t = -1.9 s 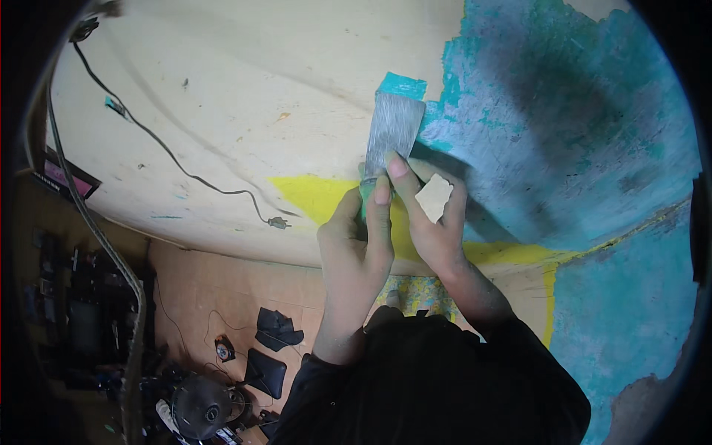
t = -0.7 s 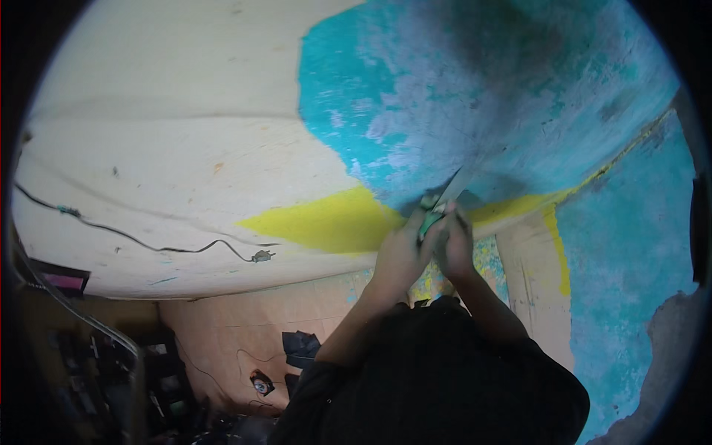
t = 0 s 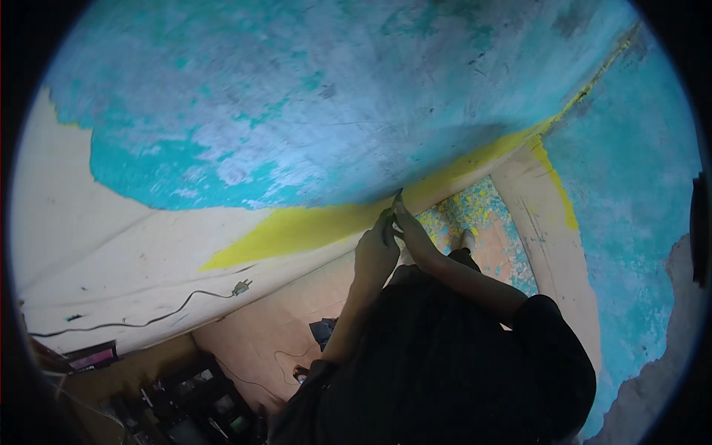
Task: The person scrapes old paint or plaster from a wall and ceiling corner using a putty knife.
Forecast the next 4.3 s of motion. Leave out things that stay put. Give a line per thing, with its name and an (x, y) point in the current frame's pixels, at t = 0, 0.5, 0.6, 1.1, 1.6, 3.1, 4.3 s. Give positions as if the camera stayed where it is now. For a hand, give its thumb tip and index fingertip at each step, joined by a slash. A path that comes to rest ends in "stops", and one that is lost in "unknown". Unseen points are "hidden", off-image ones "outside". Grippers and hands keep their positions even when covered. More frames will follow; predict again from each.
putty knife with green handle: (395, 208) (419, 196) (405, 202) (405, 202) (398, 205) (379, 216) (424, 187)
left hand: (390, 227)/(387, 211) (413, 213)/(411, 202) (401, 221)/(399, 209) (399, 224)/(397, 214) (396, 224)/(395, 214) (375, 236)/(376, 226) (419, 205)/(418, 193)
right hand: (401, 206)/(391, 202) (423, 199)/(416, 190) (413, 207)/(405, 195) (414, 204)/(405, 194) (410, 204)/(402, 198) (393, 214)/(387, 203) (437, 181)/(427, 179)

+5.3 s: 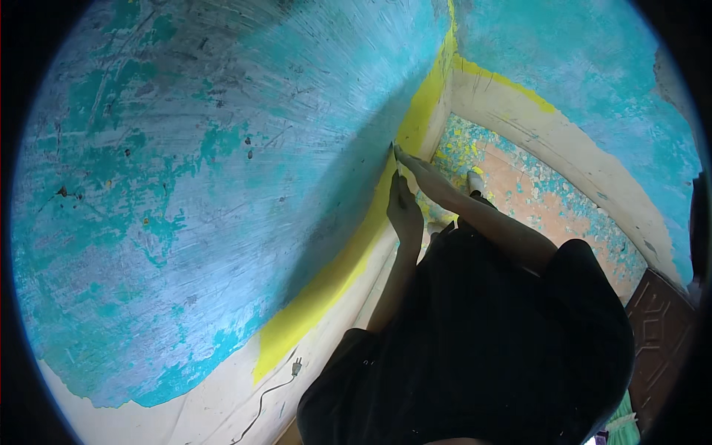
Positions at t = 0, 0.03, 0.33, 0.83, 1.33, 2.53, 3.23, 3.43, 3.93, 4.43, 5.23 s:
putty knife with green handle: (396, 162) (396, 162) (387, 180) (390, 172) (384, 184) (389, 173) (391, 167) (398, 155) (400, 147) (404, 138) (410, 132)
left hand: (402, 187)/(395, 177) (404, 186)/(397, 177) (399, 200)/(393, 190) (399, 196)/(393, 186) (394, 203)/(389, 194) (398, 191)/(391, 181) (400, 184)/(392, 174) (404, 176)/(398, 167) (408, 165)/(402, 155) (410, 162)/(404, 153) (416, 150)/(409, 142)
right hand: (404, 158)/(397, 154) (405, 158)/(398, 153) (397, 171)/(389, 164) (400, 166)/(392, 160) (394, 182)/(387, 169) (400, 174)/(388, 175) (404, 173)/(389, 168) (410, 160)/(395, 162) (412, 153)/(399, 149) (413, 148)/(403, 159) (420, 137)/(407, 137)

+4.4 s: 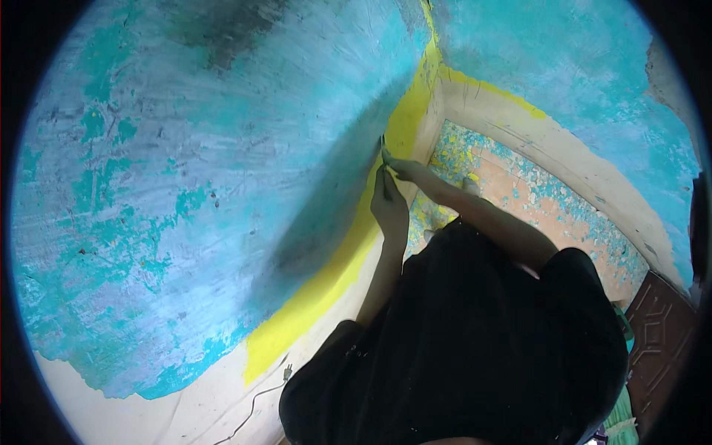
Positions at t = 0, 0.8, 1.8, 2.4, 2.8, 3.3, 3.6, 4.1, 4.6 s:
putty knife with green handle: (384, 156) (391, 149) (386, 156) (393, 132) (391, 140) (389, 145) stops
left hand: (389, 180)/(384, 171) (396, 168)/(390, 159) (394, 175)/(388, 167) (399, 153)/(394, 146) (397, 161)/(392, 153) stops
right hand: (393, 166)/(385, 176) (400, 154)/(389, 154) (398, 170)/(386, 157) (403, 144)/(392, 139) (404, 151)/(390, 141) (403, 148)/(391, 148) (403, 145)/(390, 147) stops

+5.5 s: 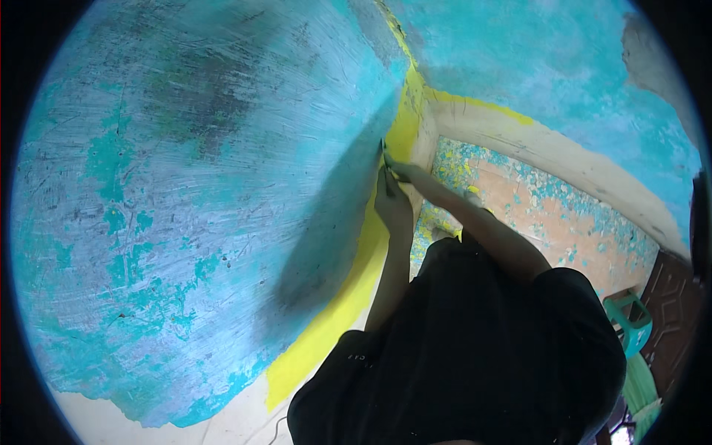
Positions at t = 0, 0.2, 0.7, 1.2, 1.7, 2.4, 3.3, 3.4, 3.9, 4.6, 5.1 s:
putty knife with green handle: (386, 159) (383, 172) (391, 153) (403, 128) (390, 151) (394, 136) (404, 113) (407, 116) (396, 150) (400, 128) (400, 119)
left hand: (391, 177)/(387, 169) (392, 183)/(388, 174) (397, 162)/(393, 155) (403, 145)/(397, 141) (401, 166)/(395, 160) (403, 149)/(397, 143) (414, 127)/(405, 122) (417, 128)/(409, 123) (394, 163)/(409, 165) (405, 143)/(413, 140) (407, 130)/(412, 127)
right hand: (393, 166)/(385, 174) (393, 173)/(383, 177) (396, 151)/(389, 164) (401, 138)/(394, 149) (399, 154)/(389, 160) (405, 137)/(395, 146) (412, 118)/(404, 126) (414, 120)/(405, 123) (407, 147)/(400, 156) (412, 130)/(399, 128) (413, 124)/(400, 119)

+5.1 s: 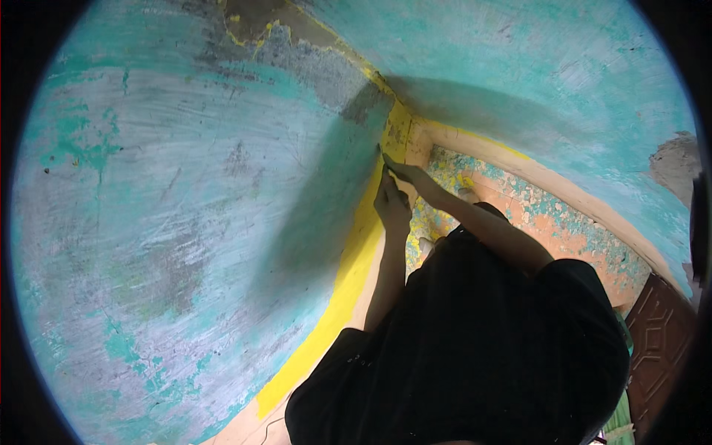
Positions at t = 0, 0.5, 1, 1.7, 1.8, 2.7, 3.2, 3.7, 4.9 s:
putty knife with green handle: (383, 161) (384, 158) (385, 155) (398, 125) (396, 123) (394, 130) (394, 130) (402, 121) (398, 125)
left hand: (388, 177)/(395, 169) (386, 175)/(397, 172) (388, 166)/(401, 164) (396, 139)/(407, 140) (400, 136)/(410, 136) (396, 142)/(408, 146) (395, 137)/(408, 143) (400, 128)/(415, 137) (399, 136)/(413, 146)
right hand: (395, 169)/(384, 158) (394, 162)/(385, 156) (393, 155)/(384, 152) (406, 124)/(396, 134) (406, 126)/(395, 135) (403, 128)/(393, 134) (400, 127)/(391, 134) (404, 119)/(401, 130) (400, 124)/(395, 132)

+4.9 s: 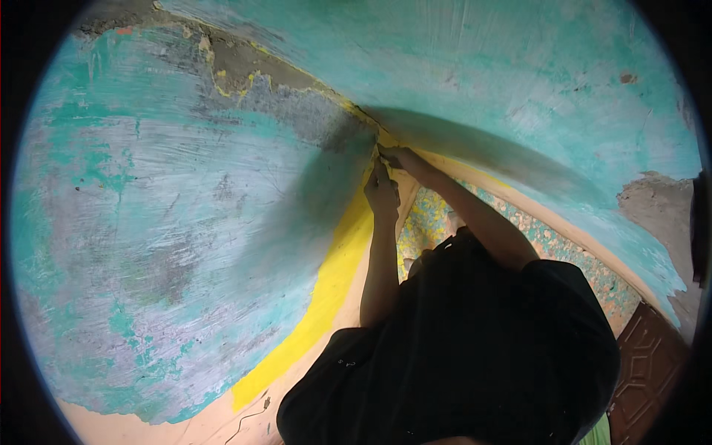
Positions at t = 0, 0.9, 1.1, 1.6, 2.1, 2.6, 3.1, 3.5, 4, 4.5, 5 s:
putty knife with green handle: (378, 152) (373, 163) (361, 183) (365, 177) (362, 187) (368, 169) (378, 168) (388, 152) (376, 160) (385, 154) (379, 163)
left hand: (377, 165)/(391, 173) (375, 171)/(387, 181) (361, 195)/(375, 199) (369, 190)/(381, 192) (361, 198)/(374, 203) (370, 181)/(379, 180) (377, 182)/(385, 178) (378, 169)/(389, 175) (378, 169)/(391, 175) (386, 162)/(398, 168) (382, 169)/(391, 174)
right hand: (381, 151)/(377, 159) (378, 164)/(376, 169) (364, 186)/(366, 192) (367, 178)/(366, 187) (364, 193)/(363, 196) (371, 170)/(366, 176) (381, 167)/(374, 171) (383, 158)/(377, 164) (382, 160)/(376, 165) (389, 152)/(386, 160) (382, 158)/(377, 167)

